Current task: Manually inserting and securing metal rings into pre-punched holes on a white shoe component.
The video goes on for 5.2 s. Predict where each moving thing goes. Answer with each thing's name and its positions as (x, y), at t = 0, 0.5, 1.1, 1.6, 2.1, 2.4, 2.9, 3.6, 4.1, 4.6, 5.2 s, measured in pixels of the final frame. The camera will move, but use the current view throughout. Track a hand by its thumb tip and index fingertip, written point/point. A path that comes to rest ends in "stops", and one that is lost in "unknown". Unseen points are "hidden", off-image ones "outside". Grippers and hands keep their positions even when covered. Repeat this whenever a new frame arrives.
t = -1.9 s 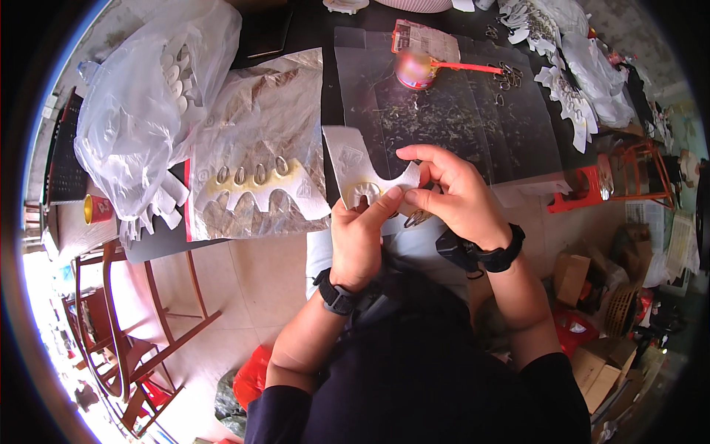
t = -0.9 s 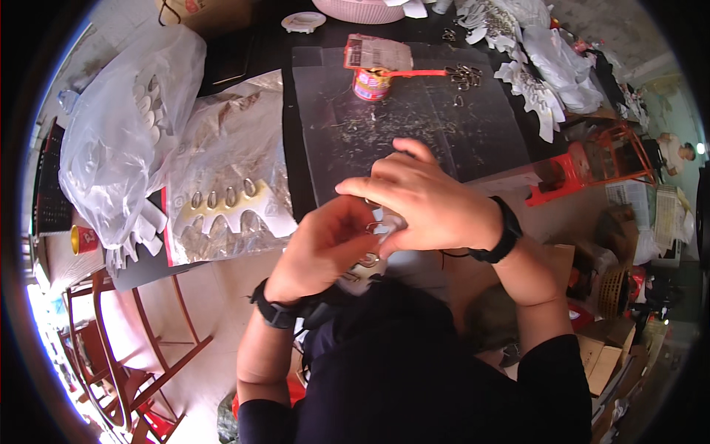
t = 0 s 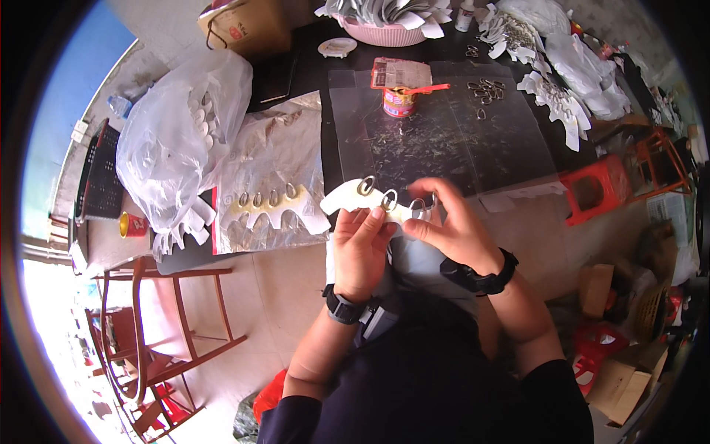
white shoe component with metal rings: (393, 210) (377, 208) (355, 198) (380, 202) (380, 199) (377, 184) (354, 196) (371, 190) (376, 206) (377, 210) (373, 199)
left hand: (374, 211)/(368, 196) (375, 211)/(378, 198) (363, 205)/(352, 184) (381, 201)/(383, 200) (372, 194)/(374, 193) (381, 202)/(379, 201) (344, 195)/(346, 193) (368, 205)/(368, 201) (368, 204)/(371, 201) (370, 207)/(371, 204) (372, 210)/(368, 207)
right hand: (407, 218)/(417, 190) (395, 209)/(399, 189) (376, 194)/(377, 190) (388, 193)/(387, 190) (389, 193)/(387, 188) (390, 198)/(393, 193) (389, 192)/(393, 186) (381, 204)/(386, 194) (382, 207)/(387, 204) (388, 214)/(391, 208) (389, 215)/(389, 207)

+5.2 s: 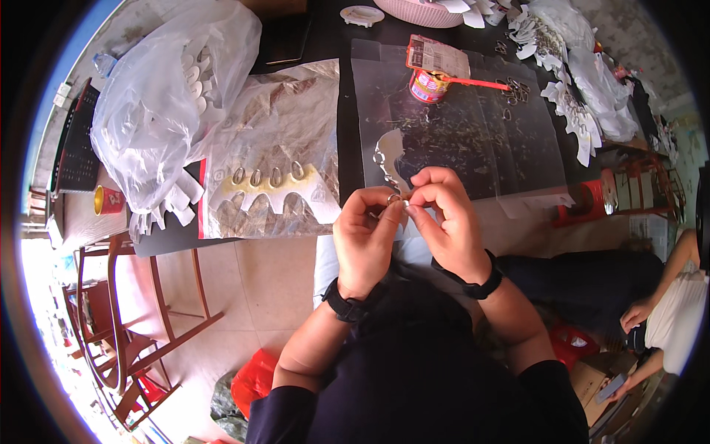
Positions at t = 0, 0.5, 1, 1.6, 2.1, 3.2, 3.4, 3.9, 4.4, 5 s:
white shoe component with metal rings: (399, 191) (399, 188) (405, 199) (407, 193) (393, 215) (405, 190) (404, 190) (410, 199) (409, 199) (411, 207)
left hand: (398, 203)/(393, 199) (398, 204)/(390, 203) (394, 208)/(388, 206) (396, 209)/(391, 208) (388, 203)/(380, 192) (403, 198)/(396, 187) (402, 191)/(399, 185) (398, 192)/(395, 185) (399, 192)/(394, 185) (399, 203)/(395, 197)
right hand: (414, 209)/(417, 202) (408, 210)/(414, 201) (412, 203)/(418, 196) (414, 203)/(417, 194) (413, 203)/(410, 196) (415, 193)/(418, 194) (416, 189)/(418, 189) (423, 197)/(425, 195) (423, 200)/(425, 199) (432, 208)/(433, 209)

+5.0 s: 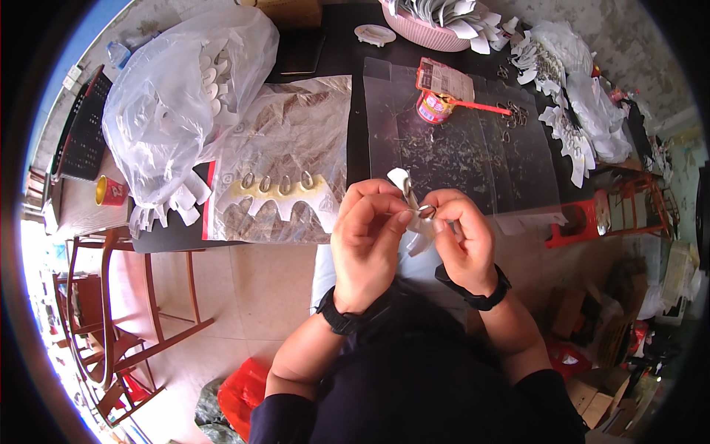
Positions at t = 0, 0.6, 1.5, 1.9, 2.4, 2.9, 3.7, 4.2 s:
white shoe component with metal rings: (417, 220) (424, 228) (422, 246) (415, 232) (414, 230) (414, 233) (413, 245) (411, 241)
left hand: (406, 215)/(404, 209) (412, 220)/(411, 216) (409, 240)/(406, 228) (401, 222)/(398, 219) (402, 218)/(394, 216) (402, 221)/(392, 220) (406, 234)/(388, 212) (402, 230)/(385, 213)
right hand: (436, 222)/(438, 222) (445, 228)/(444, 230) (444, 238)/(441, 242) (440, 221)/(440, 220) (438, 218)/(438, 221) (439, 222)/(437, 222) (435, 233)/(444, 234) (433, 231)/(441, 231)

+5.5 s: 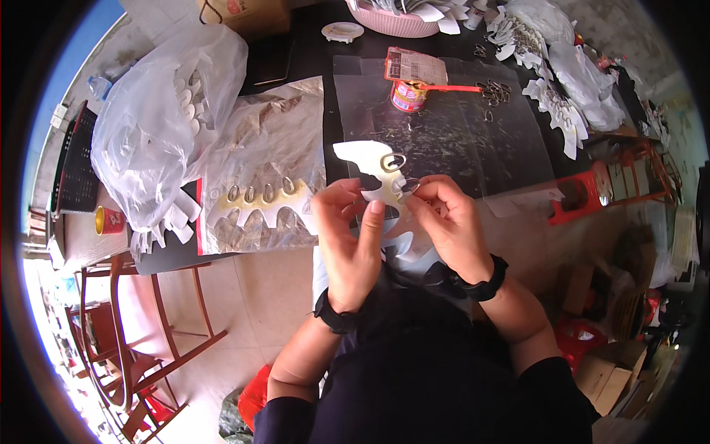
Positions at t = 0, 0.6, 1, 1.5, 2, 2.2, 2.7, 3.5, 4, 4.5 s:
white shoe component with metal rings: (394, 200) (395, 214) (392, 219) (397, 225) (396, 226) (397, 225) (397, 228) (399, 228) (399, 232) (399, 237)
left hand: (379, 202)/(362, 190) (385, 202)/(349, 176) (386, 207)/(370, 184) (391, 213)/(367, 189) (389, 212)/(372, 196) (390, 212)/(367, 194) (392, 214)/(382, 203) (399, 221)/(361, 196) (397, 225)/(362, 195) (395, 229)/(367, 198)
right hand: (410, 202)/(413, 199) (407, 209)/(407, 193) (408, 211)/(409, 205) (411, 215)/(415, 210) (411, 217)/(414, 210) (407, 218)/(413, 209) (413, 217)/(414, 217) (413, 223)/(419, 218) (410, 225)/(416, 221) (410, 230)/(414, 218)

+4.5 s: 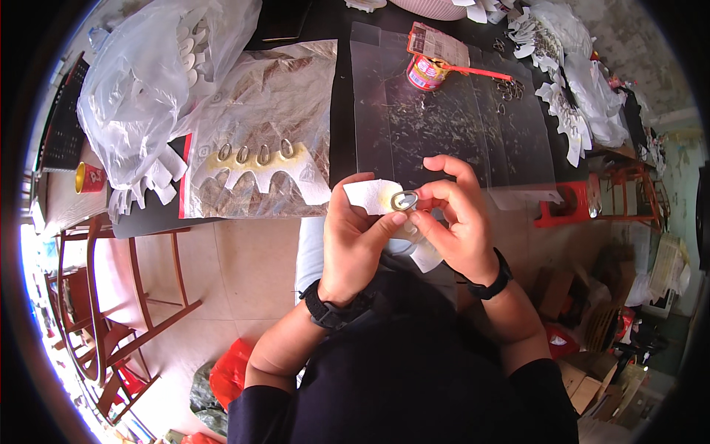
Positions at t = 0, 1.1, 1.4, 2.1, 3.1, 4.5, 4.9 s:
white shoe component with metal rings: (404, 220) (399, 221) (399, 224) (381, 231) (394, 230) (408, 149) (408, 146)
left hand: (400, 211)/(372, 174) (397, 216)/(377, 186) (393, 215)/(379, 190) (373, 213)/(380, 199) (403, 215)/(385, 179) (407, 147)/(405, 138) (403, 144)/(399, 144)
right hand: (415, 214)/(422, 201) (409, 217)/(410, 206) (405, 216)/(408, 206) (406, 226)/(417, 224) (403, 236)/(406, 223) (421, 150)/(420, 133) (424, 145)/(424, 130)

